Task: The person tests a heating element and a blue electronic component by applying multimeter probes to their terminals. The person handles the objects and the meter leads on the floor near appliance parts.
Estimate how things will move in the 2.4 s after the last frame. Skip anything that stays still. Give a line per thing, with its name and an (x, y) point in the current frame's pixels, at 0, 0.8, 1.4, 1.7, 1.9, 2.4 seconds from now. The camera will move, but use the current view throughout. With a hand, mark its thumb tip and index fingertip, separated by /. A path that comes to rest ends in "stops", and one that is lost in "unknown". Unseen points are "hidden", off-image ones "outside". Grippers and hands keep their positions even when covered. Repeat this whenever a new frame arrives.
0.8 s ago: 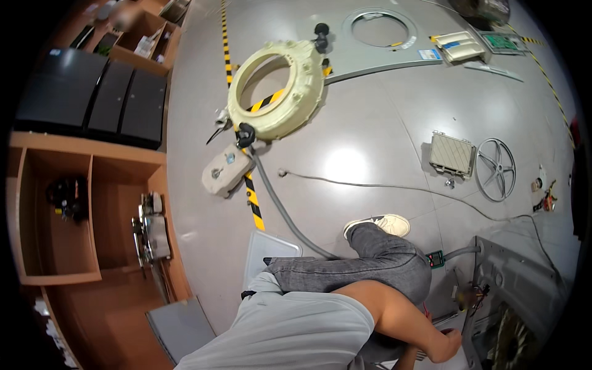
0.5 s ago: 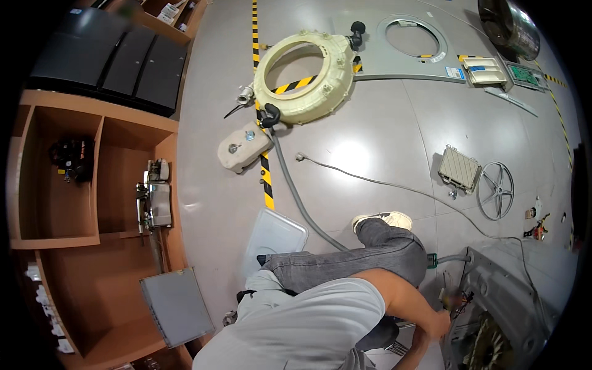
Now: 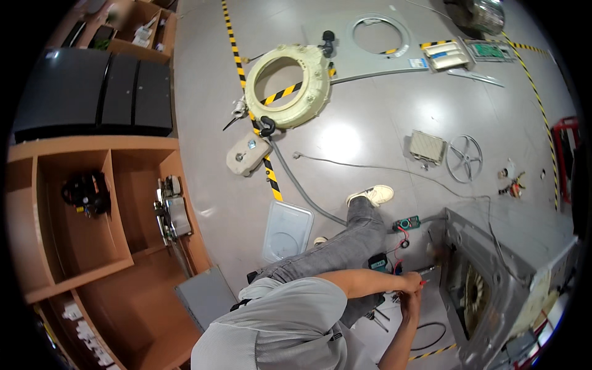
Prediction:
red-handled pliers: (421, 284) (420, 304) (438, 301) (440, 297) (438, 292) (421, 300)
left hand: (419, 288)/(415, 286) (419, 266)/(419, 257) (287, 209)/(286, 212) (292, 218)/(290, 220) (274, 233)/(272, 233) (259, 256)/(259, 257)
right hand: (409, 285)/(412, 277) (416, 297)/(416, 295) (434, 297)/(433, 295) (434, 292)/(434, 292) (431, 288)/(430, 288) (414, 296)/(413, 294)

